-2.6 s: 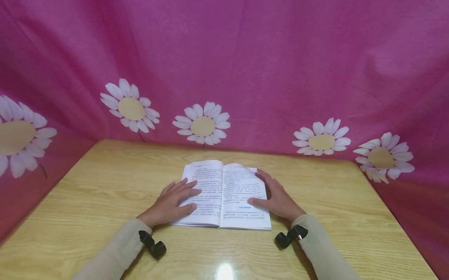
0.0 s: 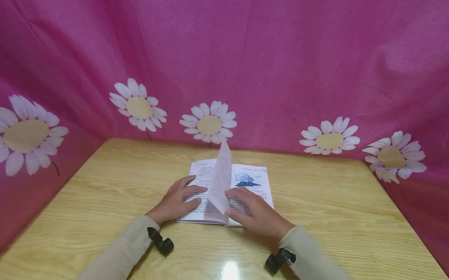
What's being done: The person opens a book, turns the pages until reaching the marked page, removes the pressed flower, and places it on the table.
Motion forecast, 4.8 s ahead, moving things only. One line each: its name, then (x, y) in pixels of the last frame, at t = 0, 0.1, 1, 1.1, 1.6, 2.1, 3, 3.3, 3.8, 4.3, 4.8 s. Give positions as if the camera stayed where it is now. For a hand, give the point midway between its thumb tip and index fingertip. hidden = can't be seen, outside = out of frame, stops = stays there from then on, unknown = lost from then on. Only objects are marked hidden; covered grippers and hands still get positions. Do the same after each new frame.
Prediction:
left hand: (207, 193) (207, 192) (191, 169) (192, 169) (197, 171) (207, 185) (211, 197) stops
right hand: (228, 200) (227, 201) (218, 215) (217, 216) (217, 220) (216, 221) (220, 212) (235, 196) (252, 190) unknown

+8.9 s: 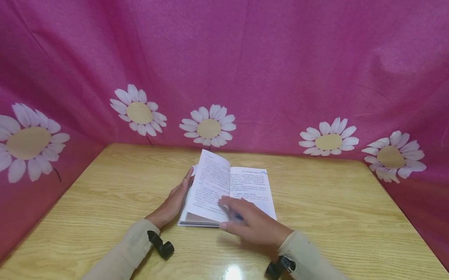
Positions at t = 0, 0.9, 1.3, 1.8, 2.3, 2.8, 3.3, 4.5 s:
left hand: (194, 171) (195, 173) (201, 179) (210, 193) (212, 199) (213, 203) unknown
right hand: (223, 210) (219, 220) (218, 222) (218, 223) (218, 223) (222, 212) (240, 196) (255, 190)

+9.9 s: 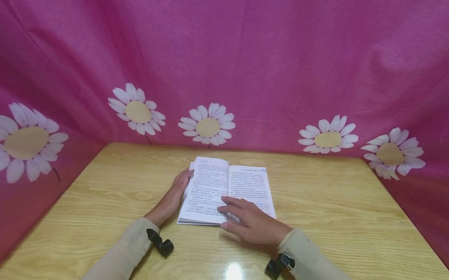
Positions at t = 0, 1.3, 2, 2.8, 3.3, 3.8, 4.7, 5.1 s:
left hand: (195, 172) (210, 195) (212, 199) stops
right hand: (223, 214) (222, 216) (229, 204) unknown

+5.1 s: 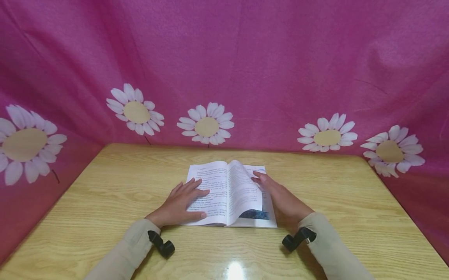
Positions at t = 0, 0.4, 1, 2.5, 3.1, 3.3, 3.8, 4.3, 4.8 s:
right hand: (257, 173) (257, 174) (244, 183) (226, 203) (221, 209) (220, 211) (218, 216) (217, 218) (218, 214)

